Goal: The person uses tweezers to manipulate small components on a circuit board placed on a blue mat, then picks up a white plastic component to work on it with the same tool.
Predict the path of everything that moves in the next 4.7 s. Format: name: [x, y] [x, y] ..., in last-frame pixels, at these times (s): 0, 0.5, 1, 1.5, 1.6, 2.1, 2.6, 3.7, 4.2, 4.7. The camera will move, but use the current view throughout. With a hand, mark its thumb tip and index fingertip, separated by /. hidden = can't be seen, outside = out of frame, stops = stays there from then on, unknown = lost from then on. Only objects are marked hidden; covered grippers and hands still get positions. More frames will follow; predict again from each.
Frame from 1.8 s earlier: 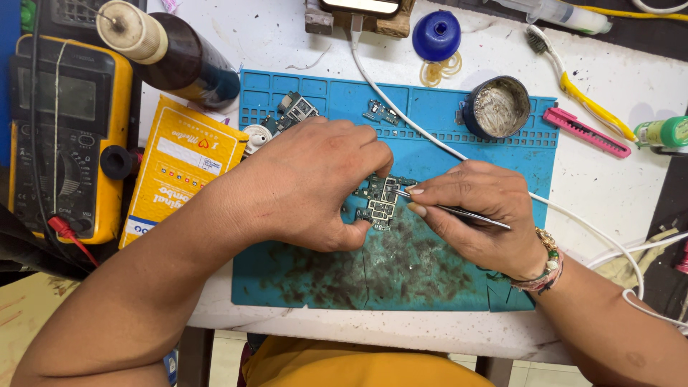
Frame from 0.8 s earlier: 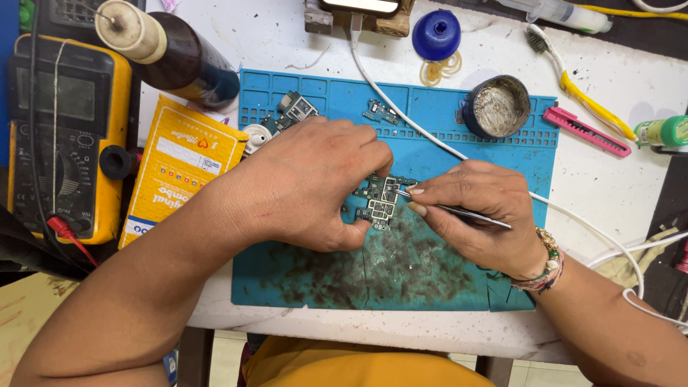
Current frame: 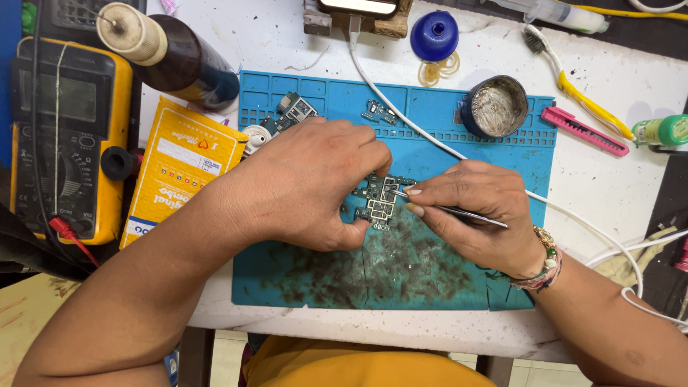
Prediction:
metal tweezers: [451, 210] [453, 209] [453, 210] [454, 210] [453, 210] [466, 201] [441, 188] [444, 191] [445, 190] [447, 196]
white plastic magnifier loupe: [255, 139] [255, 139] [255, 139] [255, 139] [255, 139] [255, 139] hidden [261, 144] [254, 136] [642, 186]
yellow paper packet: [181, 172] [181, 172] [181, 172] [181, 172] [181, 172] [180, 168] [183, 196] [205, 272] [192, 281] [218, 274]
left hand: [361, 228]/[371, 175] [361, 228]/[372, 175] [361, 227]/[374, 174] [361, 227]/[372, 174] [361, 227]/[372, 174] [364, 222]/[382, 171] [312, 118]/[317, 91] [265, 167]/[244, 136] [250, 162]/[251, 111] [524, 208]/[640, 151]
right hand: [421, 211]/[413, 197] [421, 211]/[414, 197] [421, 211]/[414, 197] [421, 211]/[414, 196] [422, 211]/[414, 197] [432, 195]/[435, 180] [411, 191]/[415, 170] [418, 193]/[419, 176] [419, 192]/[421, 177] [421, 218]/[425, 185]

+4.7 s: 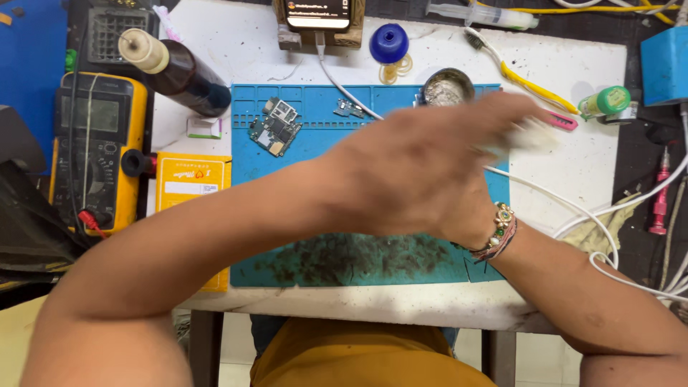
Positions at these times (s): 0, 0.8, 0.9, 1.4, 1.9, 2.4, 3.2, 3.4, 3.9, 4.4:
metal tweezers: [414, 180] [420, 189] [423, 188] [436, 165] [436, 162] [432, 171] [461, 150] [443, 166] [437, 176] [438, 172]
white plastic magnifier loupe: [529, 135] [424, 130] [411, 136] [377, 170] [398, 167] [390, 148] [372, 172] stops
green circuit board with silver frames: [365, 185] [376, 194] [377, 195] [377, 195] [377, 195] [377, 195] [377, 195] [377, 195] [386, 161] [386, 160]
yellow paper packet: [193, 210] [170, 244] [164, 241] [153, 227] stops
left hand: [458, 173]/[522, 107] [407, 152]/[428, 107] [395, 156]/[418, 114] [370, 195]/[385, 157] [378, 178]/[394, 144] [388, 171]/[399, 123] [369, 195]/[375, 158] [371, 198]/[376, 163] stops
right hand: [400, 207]/[400, 175] [399, 186]/[400, 170] [402, 184]/[399, 168] [408, 169]/[411, 155] [403, 182]/[408, 150] [413, 193]/[414, 162] [441, 145]/[435, 126] [419, 155]/[415, 138] [414, 169]/[422, 156] [412, 166]/[421, 149]

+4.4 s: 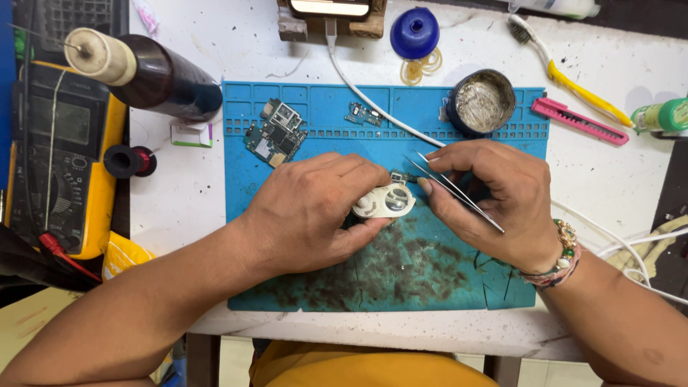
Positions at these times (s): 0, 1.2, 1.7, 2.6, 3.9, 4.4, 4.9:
metal tweezers: [457, 193] [459, 190] [468, 183] [464, 185] [465, 194] [468, 194] [480, 189]
white plastic magnifier loupe: [385, 201] [382, 198] [381, 180] [366, 102] [362, 102] [361, 117] [382, 198]
green circuit board with silver frames: [398, 180] [395, 179] [381, 217] stops
left hand: [386, 222]/[381, 185] [383, 219]/[378, 186] [382, 195]/[374, 159] [371, 117]/[326, 79] [362, 115]/[322, 82] [367, 137]/[341, 97] [377, 221]/[386, 182]
right hand: [426, 185]/[438, 166] [426, 178]/[435, 163] [432, 169]/[429, 151] [427, 179]/[426, 158] [419, 194]/[424, 168] [429, 182]/[427, 164] [436, 175]/[443, 155]

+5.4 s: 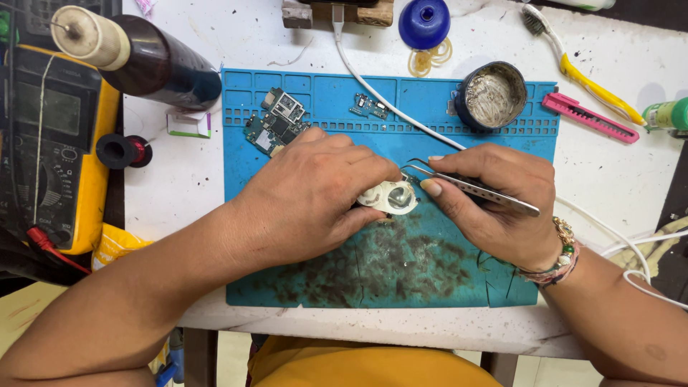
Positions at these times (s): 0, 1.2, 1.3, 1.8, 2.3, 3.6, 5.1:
right hand: [430, 182]/[438, 163] [435, 195]/[437, 186] [435, 195]/[436, 185] [435, 197]/[436, 187] stops

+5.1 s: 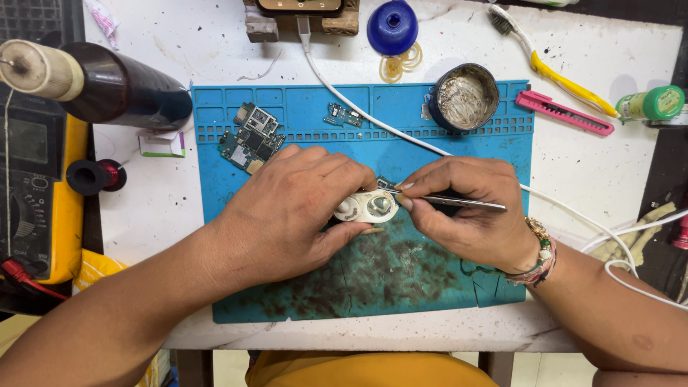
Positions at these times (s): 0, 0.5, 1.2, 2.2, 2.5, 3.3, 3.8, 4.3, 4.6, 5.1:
metal tweezers: [444, 200] [445, 198] [447, 198] [445, 196] [443, 195] [443, 195] [451, 191] [457, 186] [449, 193] [451, 197]
right hand: [412, 202]/[411, 193] [413, 203]/[411, 191] [412, 202]/[411, 192] [413, 197]/[413, 188] [413, 199]/[413, 187] [413, 198]/[414, 188] [415, 191]/[419, 185] [418, 179]/[426, 170] [412, 188]/[419, 178] [417, 198]/[418, 190]

